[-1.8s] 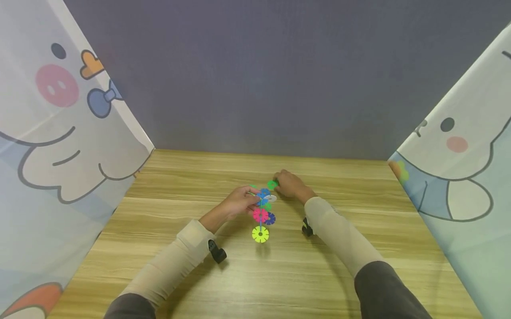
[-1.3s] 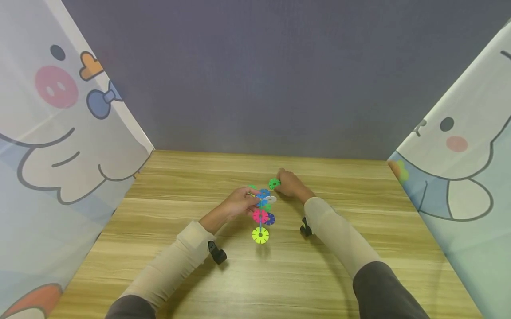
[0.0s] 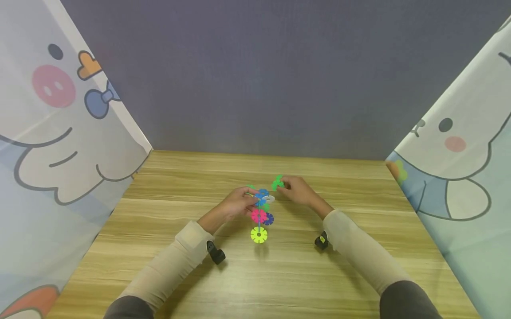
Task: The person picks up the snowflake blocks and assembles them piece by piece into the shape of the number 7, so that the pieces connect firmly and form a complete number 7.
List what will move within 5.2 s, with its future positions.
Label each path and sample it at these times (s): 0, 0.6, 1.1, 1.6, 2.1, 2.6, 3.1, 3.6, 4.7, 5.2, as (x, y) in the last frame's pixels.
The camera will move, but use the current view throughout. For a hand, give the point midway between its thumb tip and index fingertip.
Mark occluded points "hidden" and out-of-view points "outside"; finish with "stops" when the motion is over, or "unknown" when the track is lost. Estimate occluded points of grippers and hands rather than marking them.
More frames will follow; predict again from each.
multicolored snowflake block assembly: (259, 213) (259, 212) (260, 212) (260, 213) (259, 212) (259, 213) (257, 214) (255, 214) (250, 218) (248, 218)
green snowflake block: (278, 184) (281, 196) (279, 197) (279, 198) (277, 196) (277, 196) (275, 199) (274, 198) (269, 200) (268, 200)
left hand: (258, 200) (258, 199) (258, 198) (259, 199) (257, 196) (258, 197) (258, 198) (265, 195) (273, 205) (268, 204)
right hand: (282, 192) (280, 200) (278, 199) (277, 200) (275, 197) (275, 198) (274, 199) (274, 202) (270, 201) (279, 181)

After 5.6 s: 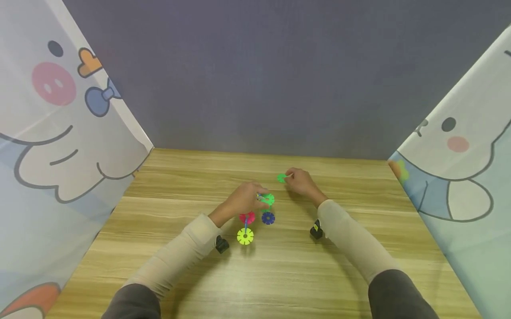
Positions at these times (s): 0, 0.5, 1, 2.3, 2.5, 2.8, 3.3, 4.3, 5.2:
green snowflake block: (282, 178) (282, 178) (282, 178) (283, 178) (282, 179) (280, 183) (279, 192) (278, 197) (276, 197)
right hand: (285, 178) (286, 178) (284, 178) (286, 183) (285, 184) (284, 188) (279, 199) (278, 204) (275, 204)

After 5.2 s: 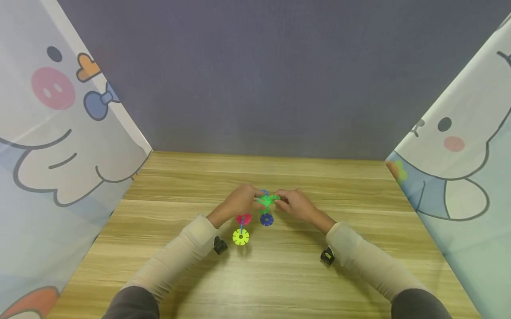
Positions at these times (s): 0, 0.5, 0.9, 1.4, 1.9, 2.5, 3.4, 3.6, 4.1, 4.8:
dark blue snowflake block: (267, 220) (267, 220) (267, 220) (267, 220) (267, 220) (266, 220) (273, 206) (273, 204) (276, 200) (277, 199)
right hand: (273, 205) (271, 205) (273, 207) (271, 220) (268, 223) (268, 224) (273, 213) (275, 211) (278, 205) (278, 203)

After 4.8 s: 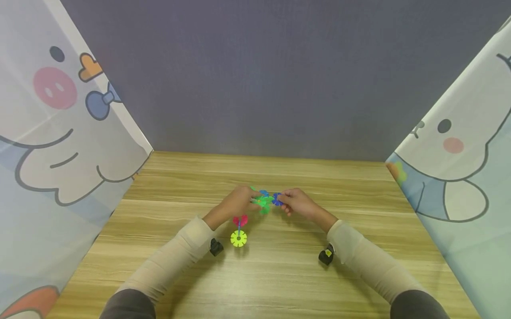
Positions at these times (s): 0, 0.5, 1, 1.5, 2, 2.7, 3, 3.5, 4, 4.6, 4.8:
multicolored snowflake block assembly: (240, 220) (239, 221) (237, 220) (232, 226) (230, 229) (228, 228) (223, 229) (219, 232) stops
dark blue snowflake block: (278, 199) (275, 200) (273, 201) (267, 204) (266, 204) (257, 197) (253, 198) (249, 202) (250, 204) stops
left hand: (261, 206) (261, 205) (259, 203) (269, 208) (268, 209) (256, 204) (251, 204) (247, 207) (248, 209) stops
right hand: (279, 204) (276, 204) (273, 205) (268, 209) (266, 209) (270, 201) (269, 199) (264, 209) (265, 210) (267, 204) (266, 204)

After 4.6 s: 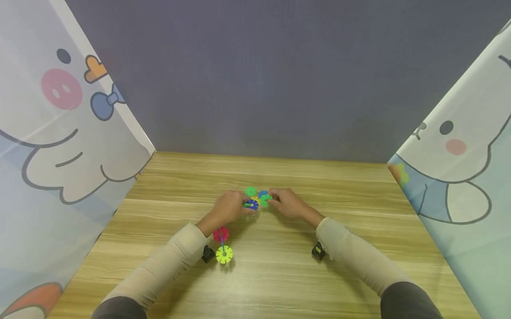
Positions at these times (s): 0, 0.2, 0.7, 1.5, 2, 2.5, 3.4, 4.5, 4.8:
right hand: (267, 205) (266, 204) (267, 206) (267, 206) (267, 210) (271, 195) (263, 195) (267, 196) (269, 194)

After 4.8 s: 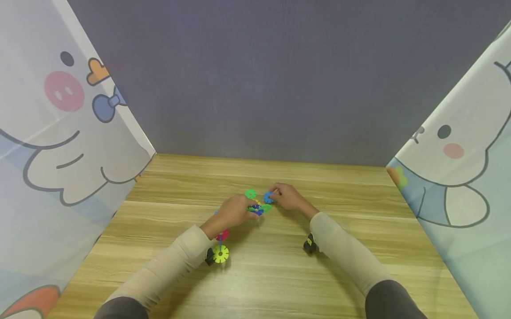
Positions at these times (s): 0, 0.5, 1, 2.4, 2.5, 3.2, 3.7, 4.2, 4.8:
multicolored snowflake block assembly: (223, 235) (221, 234) (221, 234) (220, 234) (220, 234) (211, 207) (208, 209) (202, 217) (199, 218)
dark blue snowflake block: (258, 210) (256, 209) (256, 209) (256, 208) (256, 208) (251, 201) (248, 204) (243, 212) (242, 213)
green snowflake block: (266, 208) (264, 207) (264, 206) (265, 207) (265, 207) (260, 202) (256, 205) (250, 212) (249, 213)
light blue snowflake block: (268, 198) (272, 202) (274, 203) (272, 207) (272, 207) (268, 204) (263, 206) (258, 213) (257, 214)
left hand: (257, 215) (255, 215) (255, 213) (255, 214) (255, 213) (252, 204) (250, 207) (246, 213) (244, 215)
right hand: (269, 197) (272, 200) (274, 202) (272, 208) (272, 207) (269, 204) (264, 208) (258, 213) (261, 203)

